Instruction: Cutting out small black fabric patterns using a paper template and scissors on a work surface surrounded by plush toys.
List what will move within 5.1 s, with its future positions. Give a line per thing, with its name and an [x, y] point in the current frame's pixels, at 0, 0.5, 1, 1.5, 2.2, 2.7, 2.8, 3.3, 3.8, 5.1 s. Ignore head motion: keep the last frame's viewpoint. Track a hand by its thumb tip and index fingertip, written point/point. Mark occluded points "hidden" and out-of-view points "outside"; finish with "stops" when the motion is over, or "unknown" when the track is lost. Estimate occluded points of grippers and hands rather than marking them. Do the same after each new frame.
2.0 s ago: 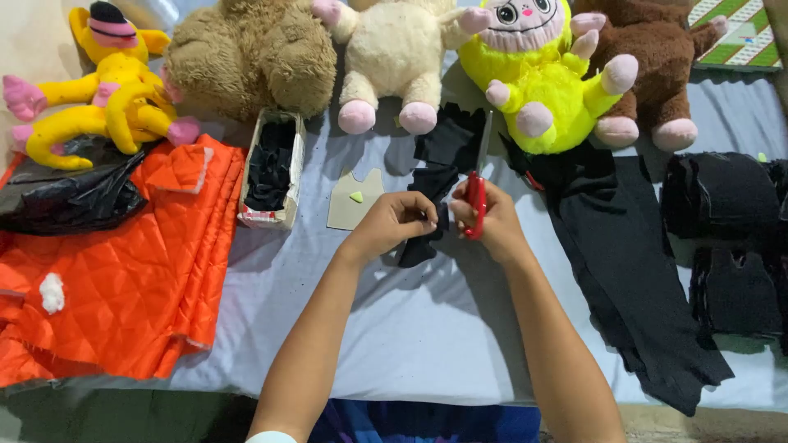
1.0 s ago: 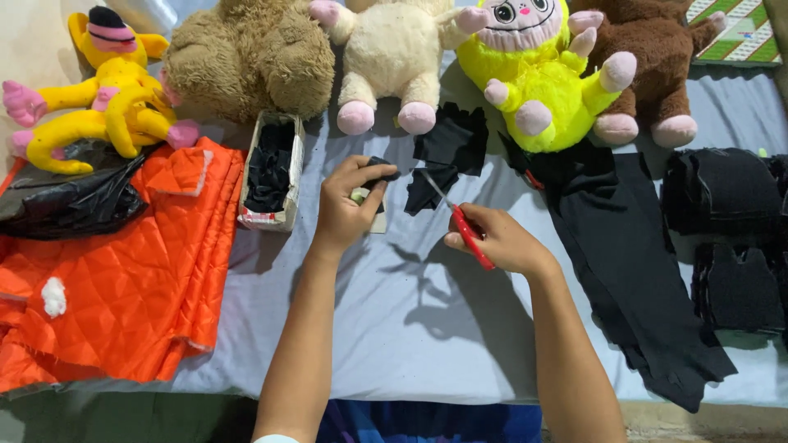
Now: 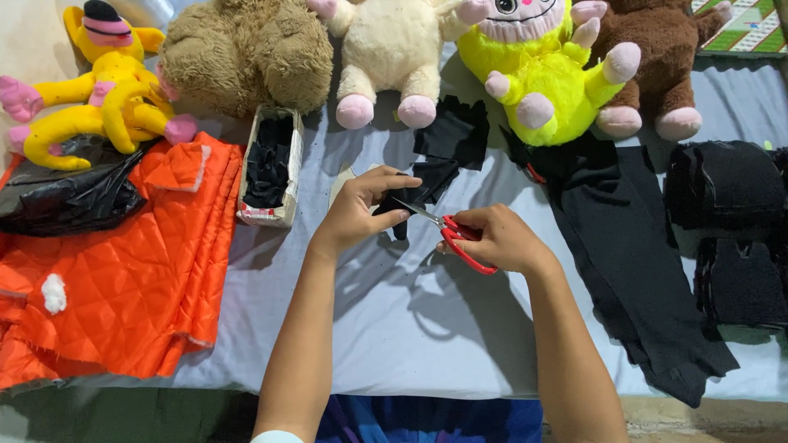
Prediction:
left hand: [405, 216]/[415, 183] [409, 208]/[415, 172] [410, 203]/[408, 161] [408, 202]/[406, 158] [417, 208]/[418, 164] [417, 205]/[408, 149] [417, 204]/[406, 146] [411, 203]/[396, 139] [399, 182]/[390, 146] [394, 184]/[393, 148]
right hand: [440, 245]/[448, 238] [444, 239]/[448, 239] [439, 235]/[444, 238] [432, 237]/[448, 250] [431, 232]/[450, 250] stops

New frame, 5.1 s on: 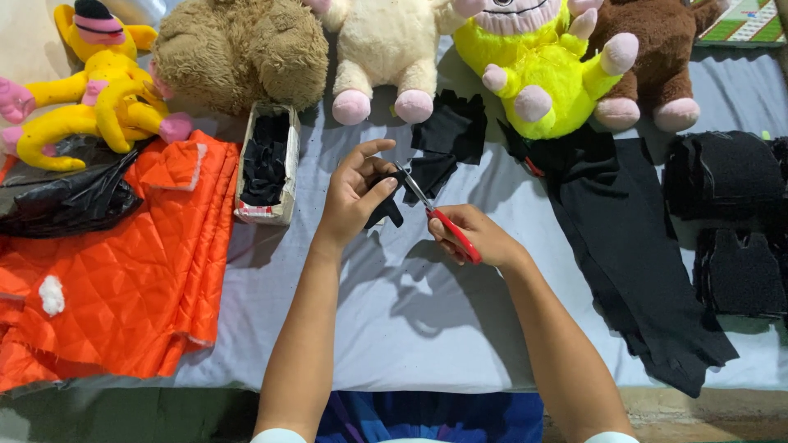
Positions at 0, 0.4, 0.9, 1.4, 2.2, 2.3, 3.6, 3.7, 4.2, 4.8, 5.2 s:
red-handled scissors: [435, 213] [435, 212] [447, 202] [465, 165] [483, 122] [487, 147] [518, 196] [518, 196] [518, 196] [518, 196] [487, 209]
small shaped black fabric piece: [385, 202] [384, 201] [371, 186] [428, 205] [451, 127] stops
rectangular black fabric piece: [432, 174] [432, 174] [432, 174] [430, 175] [429, 177] [426, 178] [418, 196] [419, 198] [438, 209] [433, 234] [432, 245]
left hand: [393, 178]/[391, 142] [391, 178]/[389, 141] [367, 160]/[362, 133] [419, 184]/[426, 165] [410, 183]/[412, 165] [406, 185]/[409, 169] [415, 183]/[410, 170] [438, 205]/[432, 180] [415, 176]/[421, 193] [414, 180]/[416, 192] [422, 195]/[420, 211]
right hand: [427, 222]/[441, 244] [425, 222]/[443, 244] [433, 208]/[449, 233] [428, 196]/[437, 182] [469, 149]/[491, 146] [470, 169]/[492, 165] [425, 196]/[419, 191] [429, 192]/[419, 187] [451, 190]/[450, 190] [457, 217]/[458, 214] [474, 222]/[485, 202]

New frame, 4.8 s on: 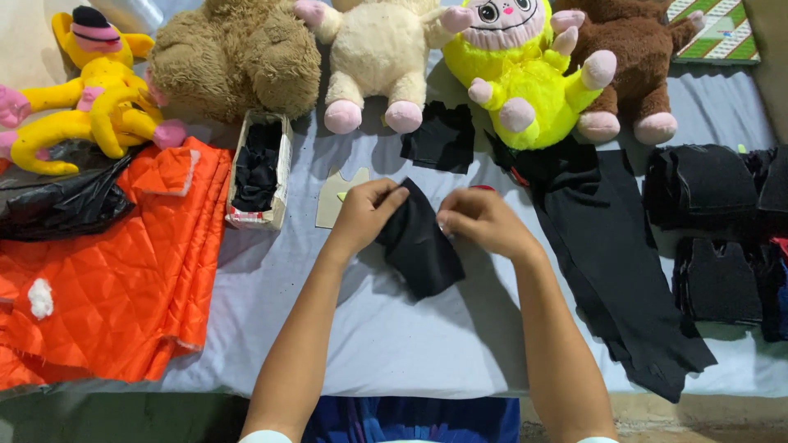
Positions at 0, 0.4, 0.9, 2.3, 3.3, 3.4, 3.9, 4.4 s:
red-handled scissors: [481, 191] [463, 219] [505, 228] stops
rectangular black fabric piece: [419, 241] [419, 253] [420, 260] [404, 248] stops
small yellow-green chalk: [342, 196] [342, 196] [342, 196] [342, 196] hidden hidden [333, 178] hidden
left hand: [402, 189]/[404, 200] [409, 203]/[408, 219] [431, 219]/[420, 229] [401, 207]/[402, 196] [333, 188]/[316, 172] [331, 185]/[316, 169] [339, 182]/[327, 172] [422, 200]/[412, 199]
right hand: [443, 225]/[444, 222] [460, 230]/[471, 211] [414, 241]/[410, 220] [435, 207]/[431, 200] [451, 187]/[453, 188] [451, 187]/[453, 187] [451, 190]/[451, 187] [414, 209]/[409, 193]

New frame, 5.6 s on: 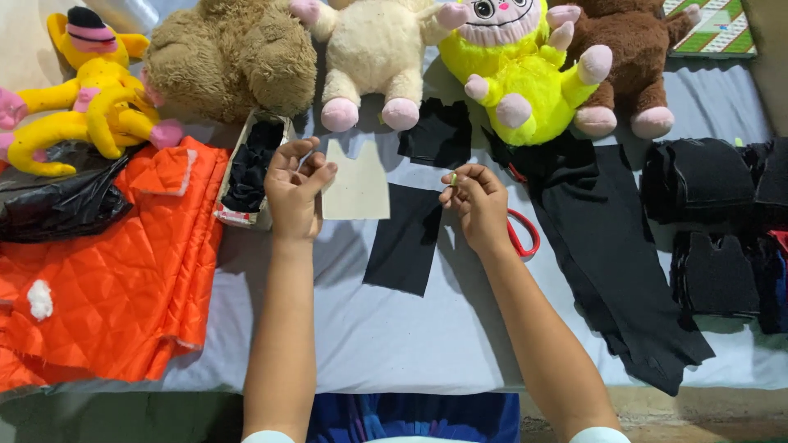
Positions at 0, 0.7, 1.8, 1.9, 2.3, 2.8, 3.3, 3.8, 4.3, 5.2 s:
vest-shaped paper template: [356, 183] [465, 192] [470, 197] [472, 197] [469, 198] [465, 208] [463, 212] [451, 215] [419, 190] [400, 228]
left hand: [337, 165]/[310, 147] [410, 189]/[416, 173] [438, 233]/[422, 175] [439, 237]/[423, 174] [449, 257]/[434, 185] [410, 245]/[393, 171] [388, 211]/[381, 172] [460, 241]/[450, 194] [408, 187]/[419, 191] [381, 194]/[379, 188]
right hand: [460, 175]/[457, 171] [490, 173]/[490, 175] [499, 173]/[499, 174] [499, 174]/[499, 175] [497, 169]/[498, 174] [492, 174]/[493, 179] [488, 173]/[482, 174] [463, 183]/[463, 188] [445, 180]/[441, 189] [420, 212]/[429, 214]

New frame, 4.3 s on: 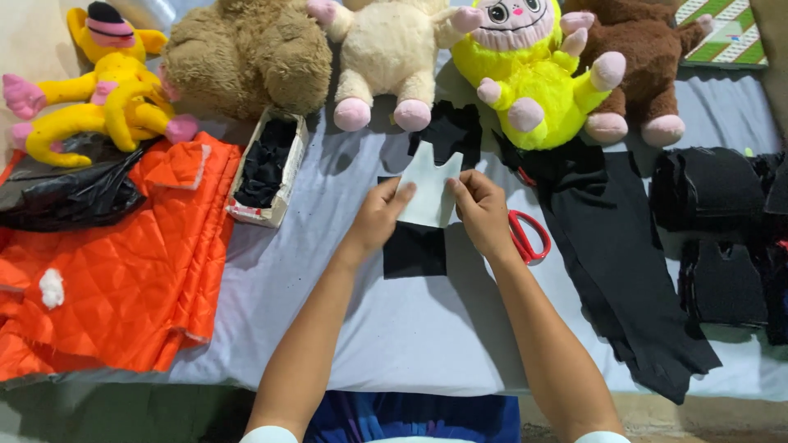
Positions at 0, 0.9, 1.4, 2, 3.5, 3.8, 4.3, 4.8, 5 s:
vest-shaped paper template: [428, 187] [408, 225] [409, 225] [406, 222] [406, 211] stops
left hand: [415, 185]/[427, 190] [388, 192]/[387, 186] [388, 194]/[387, 186] [401, 209]/[390, 184] [395, 196]/[384, 179] [395, 196]/[385, 179] [395, 198]/[385, 178] [390, 187]/[384, 174] [407, 196]/[406, 183]
right hand: [453, 179]/[448, 188] [427, 211]/[436, 213] [427, 211]/[441, 214] [415, 222]/[418, 192] [412, 213]/[416, 187] [410, 214]/[415, 187] [411, 215]/[415, 188] [433, 188]/[434, 176] [453, 182]/[448, 175]

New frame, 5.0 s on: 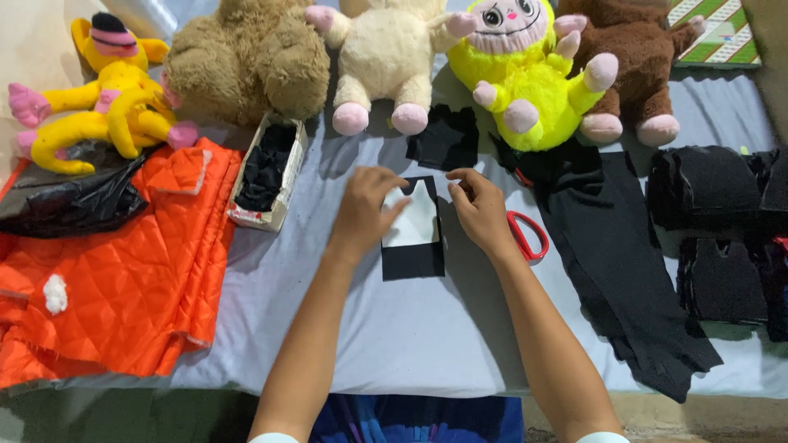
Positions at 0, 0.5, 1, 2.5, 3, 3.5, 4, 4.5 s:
left hand: [408, 198]/[407, 184] [425, 205]/[423, 186] [434, 217]/[422, 189] [399, 232]/[389, 194] [385, 226]/[384, 195] [380, 210]/[382, 193] stops
right hand: [454, 183]/[448, 176] [459, 191]/[457, 171] [442, 195]/[442, 190] [435, 218]/[417, 201] [433, 216]/[420, 204] [410, 223]/[404, 223] stops

